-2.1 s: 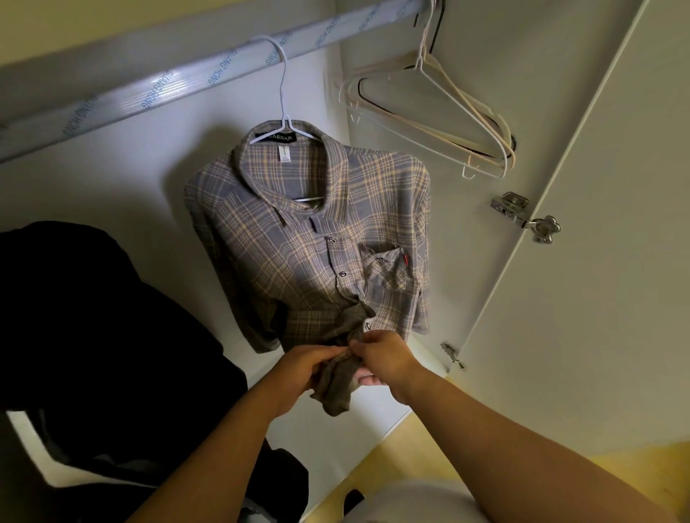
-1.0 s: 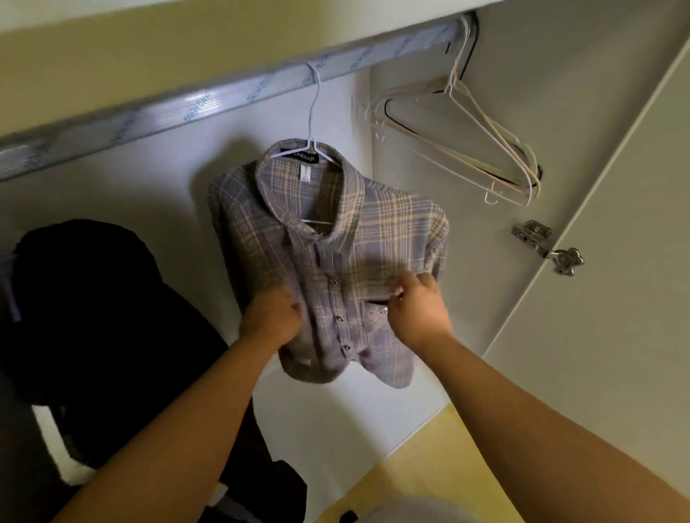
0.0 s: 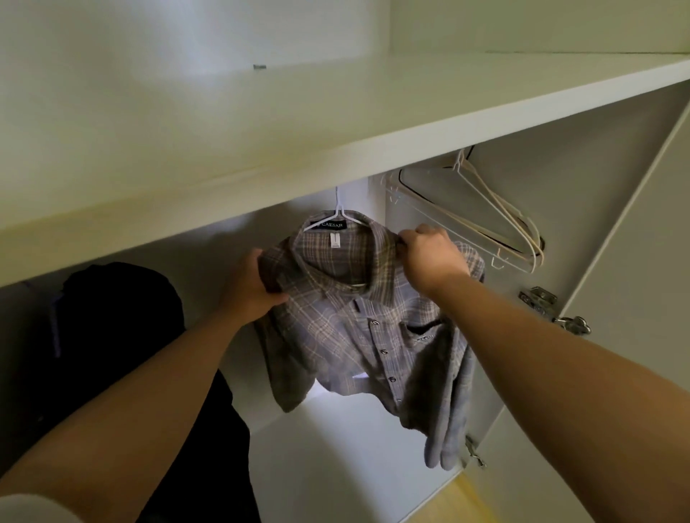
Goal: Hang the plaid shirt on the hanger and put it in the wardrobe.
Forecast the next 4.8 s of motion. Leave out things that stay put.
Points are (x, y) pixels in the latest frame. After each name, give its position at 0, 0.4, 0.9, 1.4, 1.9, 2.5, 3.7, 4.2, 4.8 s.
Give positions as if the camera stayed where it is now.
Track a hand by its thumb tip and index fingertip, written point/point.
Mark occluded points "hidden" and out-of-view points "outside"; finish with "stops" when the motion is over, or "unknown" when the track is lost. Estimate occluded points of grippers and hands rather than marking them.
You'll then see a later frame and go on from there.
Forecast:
grey plaid shirt: (367, 324) (361, 346) (349, 342) (365, 326) (353, 323) (336, 336) (336, 330) (348, 332) (338, 329)
left hand: (287, 299)/(267, 262) (270, 298)/(257, 258) (216, 236)/(223, 241) (285, 279)/(259, 257) (254, 253)/(253, 256) (247, 248)/(250, 257) (202, 280)/(206, 274) (239, 282)/(240, 283) (228, 245)/(233, 253)
right hand: (407, 248)/(404, 243) (415, 252)/(404, 248) (411, 257)/(402, 249) (411, 251)/(401, 252) (415, 250)/(400, 248) (411, 254)/(403, 244) (411, 260)/(407, 248) stops

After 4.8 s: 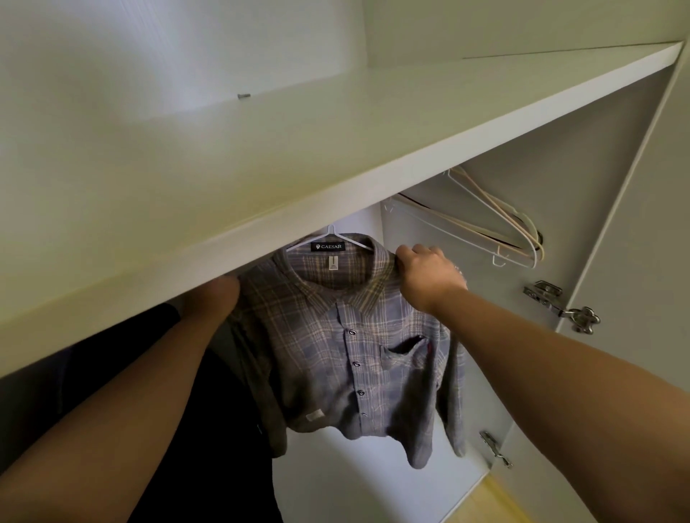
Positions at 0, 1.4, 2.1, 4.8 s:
grey plaid shirt: (347, 345) (387, 340) (387, 332) (337, 332)
left hand: (229, 273)/(235, 281) (392, 248)/(370, 236) (277, 258)/(270, 242) (241, 307)/(250, 295)
right hand: (407, 272)/(402, 260) (468, 290)/(464, 279) (440, 281)/(439, 246) (285, 242)/(287, 242)

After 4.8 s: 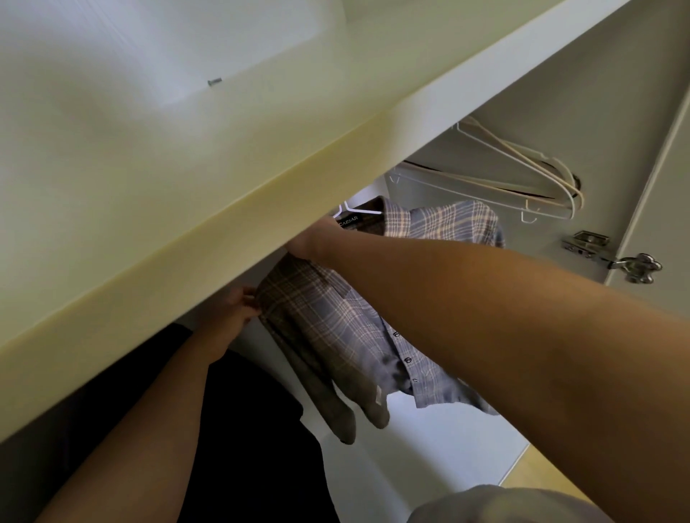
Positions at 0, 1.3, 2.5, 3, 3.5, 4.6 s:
grey plaid shirt: (361, 324) (386, 321) (393, 334) (403, 332) (393, 330) (389, 335)
left hand: (255, 312)/(262, 299) (270, 281)/(275, 278) (315, 238)/(312, 235) (278, 249)/(292, 249) (266, 280)/(282, 278) (278, 269)/(273, 270)
right hand: (288, 236)/(291, 236) (311, 228)/(326, 221) (401, 226)/(402, 211) (484, 225)/(465, 219) (509, 237)/(494, 231) (440, 221)/(437, 226)

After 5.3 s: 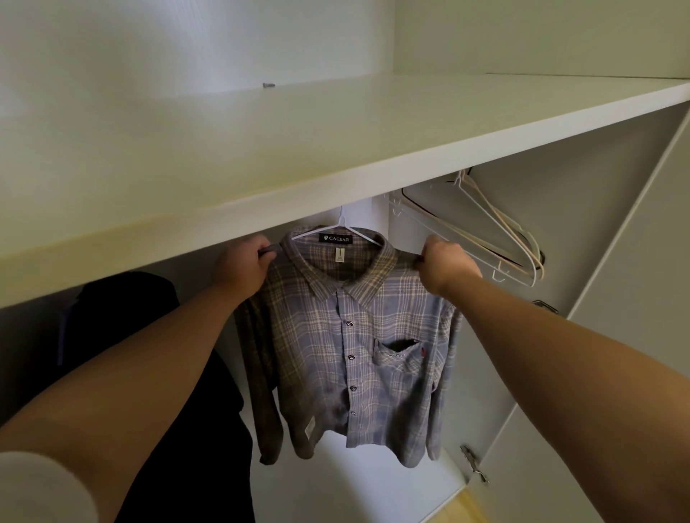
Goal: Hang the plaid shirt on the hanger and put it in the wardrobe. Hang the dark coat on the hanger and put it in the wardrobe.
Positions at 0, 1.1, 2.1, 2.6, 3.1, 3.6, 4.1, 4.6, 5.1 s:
grey plaid shirt: (347, 340) (352, 344) (355, 363) (324, 419) (309, 460) (408, 394) stops
white wire hanger: (342, 224) (341, 225) (322, 224) (234, 244) (203, 230) (218, 269) stops
white wire hanger: (472, 232) (472, 232) (472, 232) (472, 232) (472, 232) (472, 232) (477, 221) (477, 220) (457, 225)
left hand: (270, 251)/(269, 258) (254, 276)/(263, 275) (317, 207)/(323, 215) (230, 228)/(232, 236) (214, 260)/(215, 272) (448, 248)/(442, 260) (504, 224)/(489, 233) (498, 219)/(504, 226) (499, 214)/(505, 218)
right hand: (429, 268)/(429, 256) (420, 276)/(420, 259) (384, 308)/(384, 308) (290, 349)/(288, 349) (264, 350)/(301, 372) (482, 285)/(472, 291) (554, 302)/(564, 307) (542, 284)/(548, 276) (571, 272)/(567, 266)

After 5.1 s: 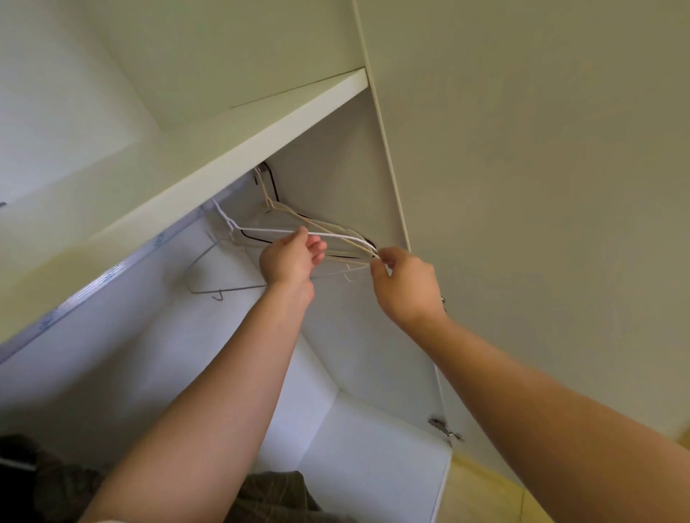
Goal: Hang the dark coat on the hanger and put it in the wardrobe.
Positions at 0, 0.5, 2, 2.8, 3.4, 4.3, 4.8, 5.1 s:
white wire hanger: (278, 257) (346, 318) hidden hidden hidden hidden hidden hidden
left hand: (304, 231)/(309, 234) (370, 291)/(374, 299) unknown
right hand: (379, 258)/(379, 251) (458, 283)/(470, 289) unknown

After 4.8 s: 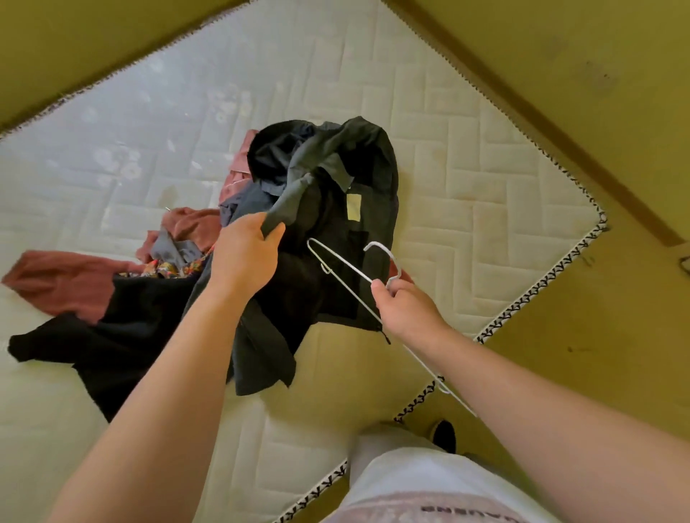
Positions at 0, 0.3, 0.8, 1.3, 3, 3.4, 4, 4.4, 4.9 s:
white wire hanger: (383, 307) (383, 292) (520, 361) outside hidden hidden hidden outside outside
dark hooded coat: (302, 243) (317, 250) (397, 348) (545, 419) outside (351, 493) outside outside (565, 465)
left hand: (279, 222)/(277, 234) (331, 281)/(339, 272) outside unknown
right hand: (379, 276)/(380, 307) (383, 269)/(386, 302) (602, 213)/(455, 235) outside (543, 455)/(525, 395) (483, 422)/(467, 396) unknown

